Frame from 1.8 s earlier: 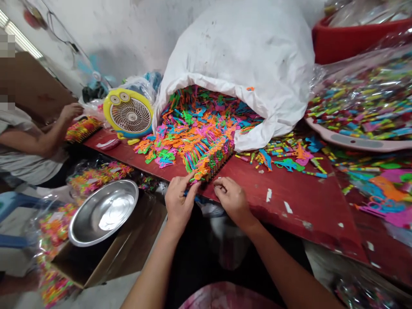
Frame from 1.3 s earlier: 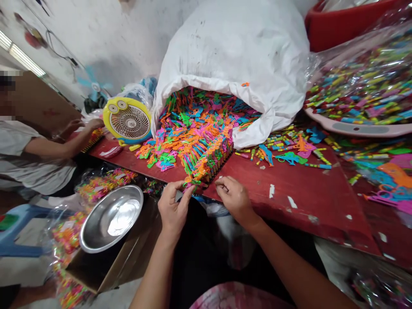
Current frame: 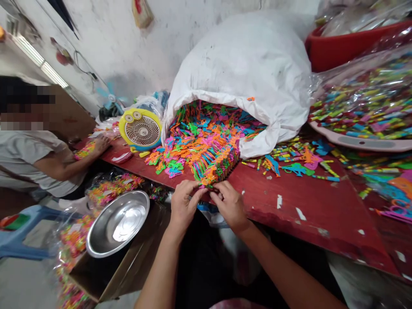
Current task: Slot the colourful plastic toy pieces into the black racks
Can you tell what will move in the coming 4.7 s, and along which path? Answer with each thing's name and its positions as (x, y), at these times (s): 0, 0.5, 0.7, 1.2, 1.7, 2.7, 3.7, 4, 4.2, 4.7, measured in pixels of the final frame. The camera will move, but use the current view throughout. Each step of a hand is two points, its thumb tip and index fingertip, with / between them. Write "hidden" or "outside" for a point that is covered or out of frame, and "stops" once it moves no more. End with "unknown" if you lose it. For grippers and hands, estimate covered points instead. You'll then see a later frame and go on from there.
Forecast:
pink and green toy bunch: (207, 186) (205, 189) (206, 187) (242, 171) (249, 166) stops
left hand: (206, 189)/(203, 186) (196, 193)/(193, 177) (200, 192)/(196, 175) (210, 195)/(192, 179) (206, 188)/(196, 174) (208, 188)/(198, 170) (209, 177)/(205, 174) (207, 179)/(205, 175) stops
right hand: (212, 191)/(210, 188) (210, 190)/(209, 191) (208, 190)/(207, 192) (239, 182)/(245, 187) (228, 186)/(227, 179) (219, 191)/(224, 181) (220, 187)/(223, 183) (222, 186)/(225, 183) stops

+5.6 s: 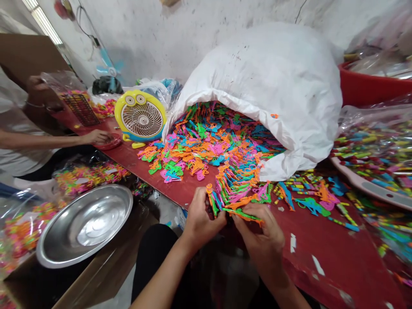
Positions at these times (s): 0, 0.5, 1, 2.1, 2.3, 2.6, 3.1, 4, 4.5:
green and orange toy bunch: (245, 215) (243, 213) (246, 213) (262, 214) (286, 206) stops
left hand: (219, 208)/(217, 199) (222, 208)/(220, 196) (221, 209)/(217, 196) (228, 218)/(220, 200) (228, 220)/(221, 207) (225, 215)/(220, 207) (229, 213)/(221, 206) (222, 210)/(221, 203) (236, 217)/(221, 199)
right hand: (237, 215)/(242, 215) (237, 212)/(241, 214) (239, 212)/(244, 213) (266, 224)/(267, 227) (291, 215)/(295, 217) (266, 219)/(262, 212) (238, 211)/(240, 218) (247, 214)/(247, 220) (249, 216)/(249, 217)

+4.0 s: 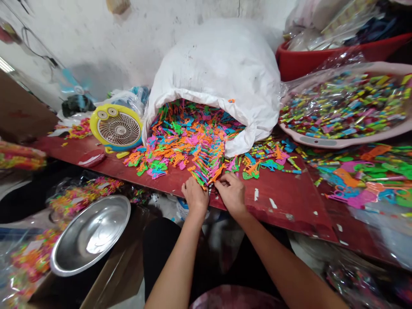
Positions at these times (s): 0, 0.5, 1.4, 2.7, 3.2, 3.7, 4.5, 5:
green and orange toy bunch: (252, 171) (252, 171) (252, 171) (252, 171) (252, 171) (252, 173) (263, 192) (262, 192)
orange toy bunch: (216, 175) (217, 174) (219, 174) (222, 169) stops
small yellow plastic cap: hidden hidden hidden (259, 188) (236, 196) (249, 190) (253, 191) (250, 189)
left hand: (202, 186)/(201, 182) (212, 188)/(199, 178) (215, 188)/(199, 178) unknown
right hand: (217, 182)/(218, 186) (219, 183)/(219, 184) (222, 179)/(222, 184) (258, 181)/(264, 188) (255, 187)/(252, 187) (257, 175)/(260, 173) (264, 193)/(265, 190) (262, 196)/(261, 197)

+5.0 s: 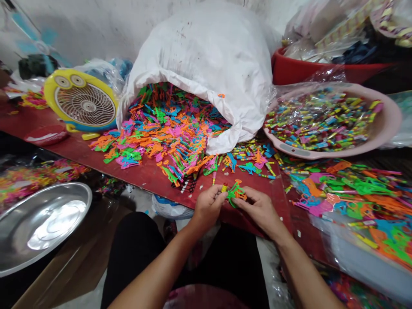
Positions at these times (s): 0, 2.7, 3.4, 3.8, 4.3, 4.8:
green and orange toy bunch: (235, 193) (232, 195) (238, 195) (234, 193) (208, 193) (242, 176)
small yellow plastic cap: (224, 189) (218, 195) (225, 198) (221, 197) hidden hidden
left hand: (226, 193)/(229, 193) (226, 199)/(230, 200) (227, 201)/(234, 199) (225, 200)/(225, 191) (209, 207)/(213, 208) (171, 188)/(164, 180)
right hand: (234, 198)/(233, 199) (226, 208)/(227, 199) (236, 199)/(237, 206) (230, 199)/(229, 200) (211, 205)/(207, 201) (242, 183)/(248, 189)

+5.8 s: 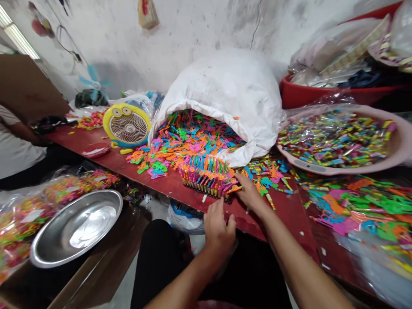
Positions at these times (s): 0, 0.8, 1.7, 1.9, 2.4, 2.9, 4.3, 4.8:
black rack filled with colourful toys: (207, 178) (210, 177) (211, 174) (209, 173) (216, 176) (214, 176) (211, 177) (210, 178)
orange toy bunch: (233, 187) (236, 185) (236, 184) (239, 182) (264, 177) (261, 177) stops
left hand: (230, 217)/(226, 199) (231, 176)/(232, 174) (235, 174)/(237, 164) (230, 167)/(234, 165) (228, 167)/(233, 164) stops
right hand: (234, 186)/(229, 175) (227, 193)/(224, 191) (228, 191)/(227, 190) (231, 184)/(232, 182) (264, 184)/(264, 182) (224, 189)/(224, 191) (225, 188)/(225, 190) (226, 186)/(227, 190)

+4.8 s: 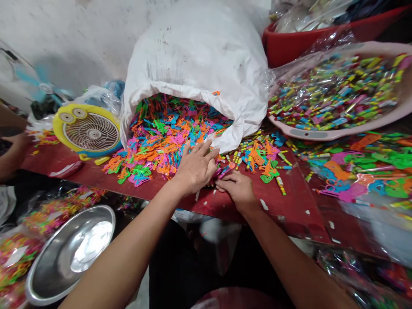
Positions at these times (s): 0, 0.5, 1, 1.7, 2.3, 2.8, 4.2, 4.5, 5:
pink and blue toy bunch: (223, 173) (271, 151) (276, 157) (276, 157) (276, 157) (276, 157) (232, 203) (230, 204) (227, 204)
left hand: (214, 159)/(220, 150) (219, 160)/(222, 149) (203, 183)/(213, 155) (201, 180)/(201, 157) (179, 212)/(179, 205) (196, 214)/(196, 200) (236, 205)/(235, 199) (237, 206)/(236, 204) (237, 206)/(235, 202)
right hand: (217, 181)/(219, 184) (265, 164)/(267, 170) (285, 163)/(287, 167) (218, 197)/(209, 188) (222, 198)/(212, 190) (221, 198)/(210, 189) (249, 227)/(243, 228) (247, 227)/(245, 239) (243, 231)/(243, 243)

